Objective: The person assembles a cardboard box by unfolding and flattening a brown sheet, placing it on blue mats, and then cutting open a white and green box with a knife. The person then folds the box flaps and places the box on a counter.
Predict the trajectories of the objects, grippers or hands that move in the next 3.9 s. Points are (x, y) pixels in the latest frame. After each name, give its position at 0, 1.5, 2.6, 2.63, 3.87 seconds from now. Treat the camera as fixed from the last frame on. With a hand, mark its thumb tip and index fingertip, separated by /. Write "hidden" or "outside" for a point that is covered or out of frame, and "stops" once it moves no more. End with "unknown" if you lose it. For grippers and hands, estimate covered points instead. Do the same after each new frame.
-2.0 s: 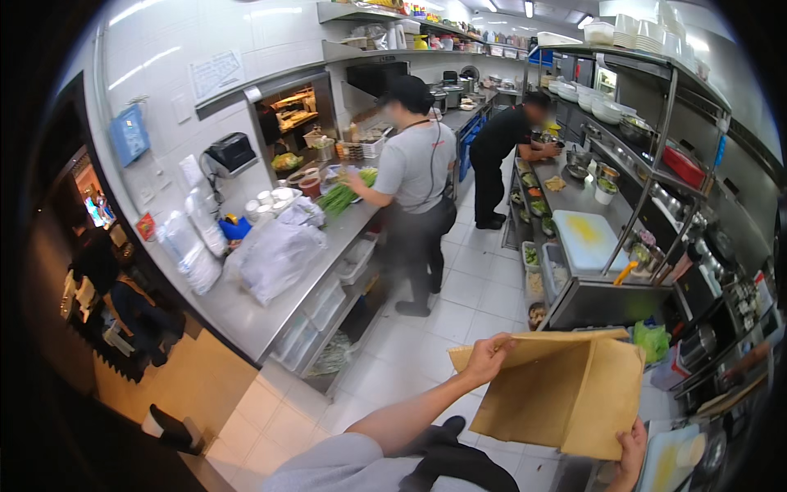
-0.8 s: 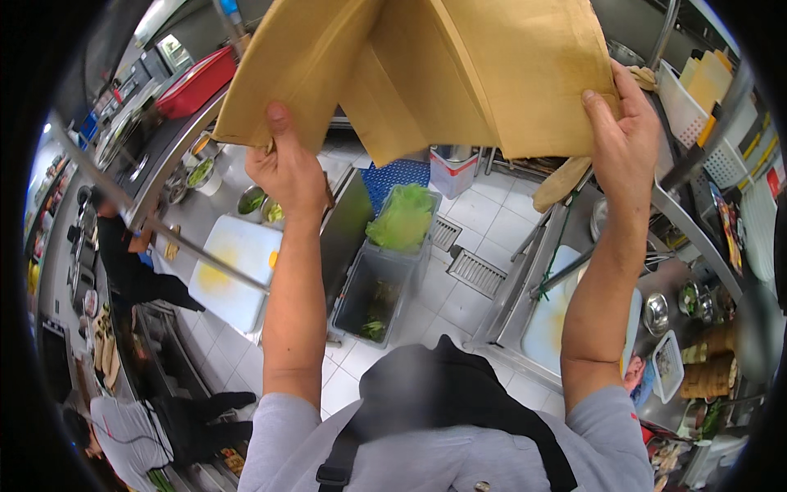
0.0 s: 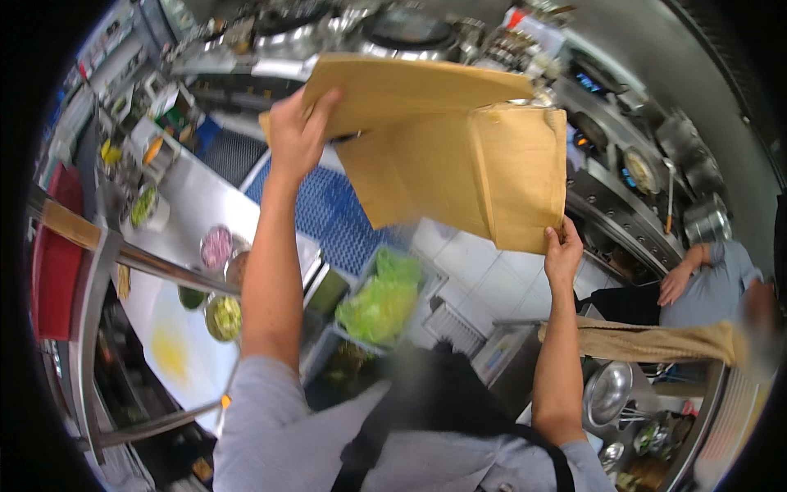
brown flattened cardboard box: (430, 154) (267, 115) (233, 94) (230, 97) (182, 25)
left hand: (336, 90)/(336, 82) (300, 85)/(300, 86) (241, 91)/(241, 92) (239, 95)/(240, 95) outside
right hand: (552, 225)/(554, 210) (316, 78)/(303, 69) (236, 80)/(234, 86) (236, 83)/(234, 88) (224, 45)/(223, 52)

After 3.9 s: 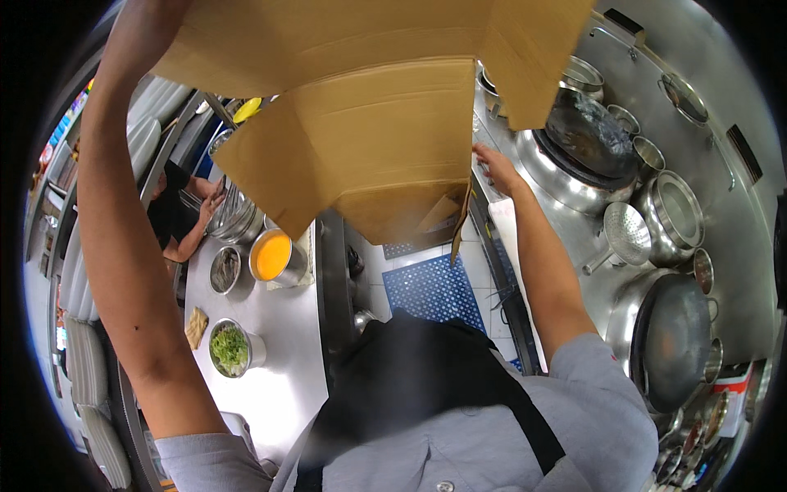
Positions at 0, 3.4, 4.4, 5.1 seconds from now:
brown flattened cardboard box: (375, 123) (401, 68) (415, 188) (428, 252)
left hand: outside outside (390, 242)/(395, 231) (413, 320)/(416, 312)
right hand: (479, 146)/(471, 147) (461, 181)/(461, 179) (426, 223)/(422, 222) (450, 316)/(448, 313)

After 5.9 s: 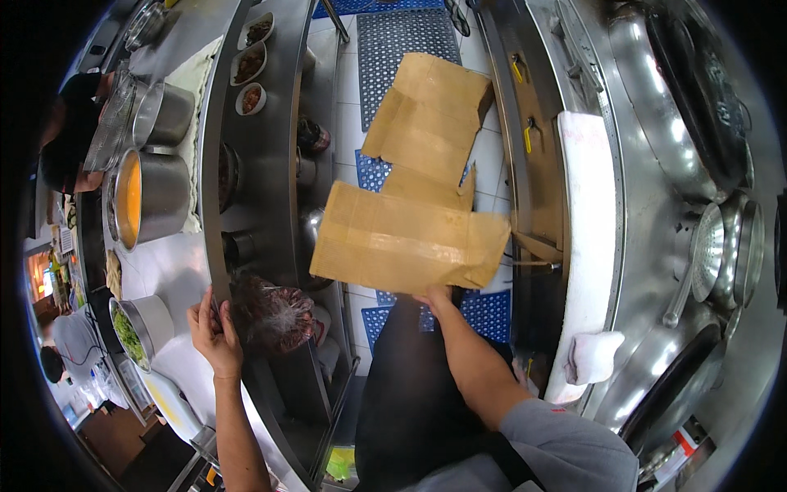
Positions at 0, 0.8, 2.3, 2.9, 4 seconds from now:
brown flattened cardboard box: (421, 184) (426, 208) (412, 186) (397, 192) (371, 161)
left hand: (223, 303)/(210, 287) (221, 300)/(208, 282) (200, 305)/(183, 286) (296, 329)/(287, 310) (350, 293)/(345, 279)
right hand: (427, 275)/(429, 267) (436, 317)/(438, 311) (450, 275)/(454, 271) (412, 282)/(418, 281) (406, 114)/(410, 118)

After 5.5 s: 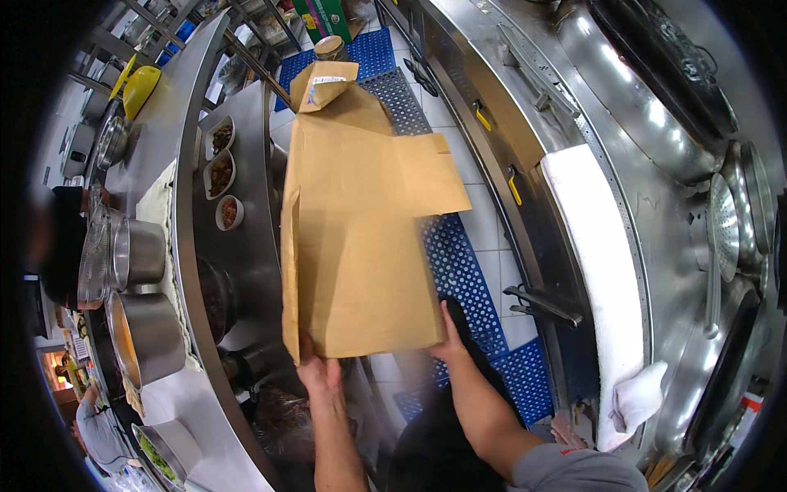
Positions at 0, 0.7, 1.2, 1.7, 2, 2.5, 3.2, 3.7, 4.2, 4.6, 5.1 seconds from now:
brown flattened cardboard box: (363, 221) (405, 234) (405, 251) (414, 284) (423, 298) (432, 299) (430, 287) (421, 260) (404, 353) stops
blue perforated floor mat: (455, 271) (455, 271) (455, 271) (455, 271) (455, 271) (455, 342) (455, 341) (456, 362) (472, 446) outside (484, 469)
left hand: (304, 334)/(300, 320) (371, 347)/(371, 339) (393, 350)/(401, 348) (391, 348)/(395, 343) (393, 353)/(398, 348) (392, 352)/(394, 346) (394, 351)/(396, 345) (385, 346)/(383, 343) (415, 422)/(407, 413) outside outside
right hand: (435, 302)/(418, 306) (495, 328)/(499, 326) (515, 339)/(510, 332) (473, 383)/(471, 380) (480, 366)/(479, 362) (487, 354)/(490, 353) (502, 349)/(502, 349) (502, 391)/(504, 389) (511, 466)/(510, 464) outside outside

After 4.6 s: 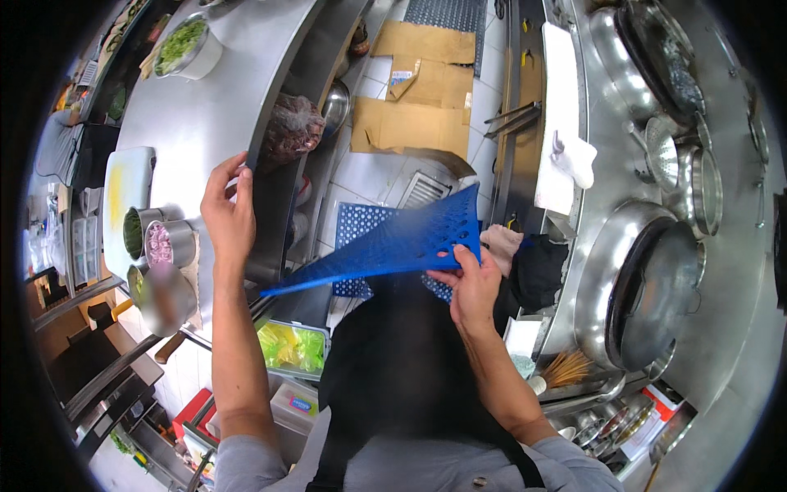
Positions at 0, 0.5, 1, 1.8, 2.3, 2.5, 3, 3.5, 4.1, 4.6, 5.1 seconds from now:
brown flattened cardboard box: (418, 98) (418, 98) (418, 98) (418, 98) (418, 98) (418, 98) (418, 98) (418, 98) (370, 117) stops
blue perforated floor mat: (400, 244) (393, 211) (380, 112) (367, 173) (406, 96) (404, 101) (416, 121) (417, 131) (409, 145) (409, 151) (415, 146)
left hand: (246, 171)/(244, 154) (235, 168)/(244, 162) (220, 179)/(228, 174) (227, 181)/(227, 178) (227, 182)/(226, 178) (227, 188)/(226, 184) (221, 191)/(221, 187) (222, 189)/(221, 187) (342, 176)/(341, 180) (352, 167)/(362, 174) (345, 184)/(339, 183)
right hand: (462, 243)/(454, 242) (533, 173)/(517, 165) (555, 116)/(542, 110) (476, 147)/(472, 149) (480, 90)/(476, 88) (479, 133)/(475, 129) (465, 190)/(463, 188) (460, 197)/(458, 196) (471, 226)/(473, 223) (470, 235)/(472, 232) (458, 238)/(462, 233)

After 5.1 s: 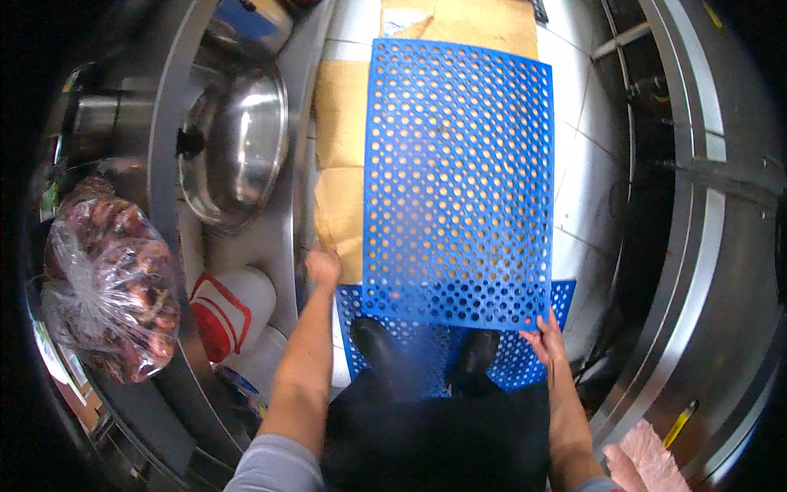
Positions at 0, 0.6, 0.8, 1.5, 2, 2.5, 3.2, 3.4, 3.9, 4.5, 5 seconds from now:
brown flattened cardboard box: (354, 111) (341, 122) (345, 118) (344, 124) (356, 98) (467, 10) (357, 101) (357, 103) (358, 118) (442, 5) (442, 5)
blue perforated floor mat: (459, 178) (446, 167) (444, 166) (443, 173) (453, 156) (457, 153) (457, 156) (459, 154) (455, 165) (455, 154) (455, 154)
left hand: (334, 245)/(323, 243) (327, 243)/(322, 237) (323, 243)/(314, 231) (338, 244)/(311, 222) (338, 257)/(320, 240) (362, 254)/(350, 246) (372, 271)/(355, 246) (374, 272)/(355, 245) (366, 273)/(353, 262) (419, 349)/(381, 313) (345, 145)/(323, 132)
right hand: (538, 316)/(542, 300) (531, 289)/(537, 272) (523, 281)/(534, 266) (517, 282)/(527, 276) (517, 278)/(527, 279) (521, 284)/(528, 287) (527, 285)/(530, 270) (532, 286)/(533, 272) (526, 277)/(533, 261) (509, 304)/(520, 291) (441, 105)/(440, 105)

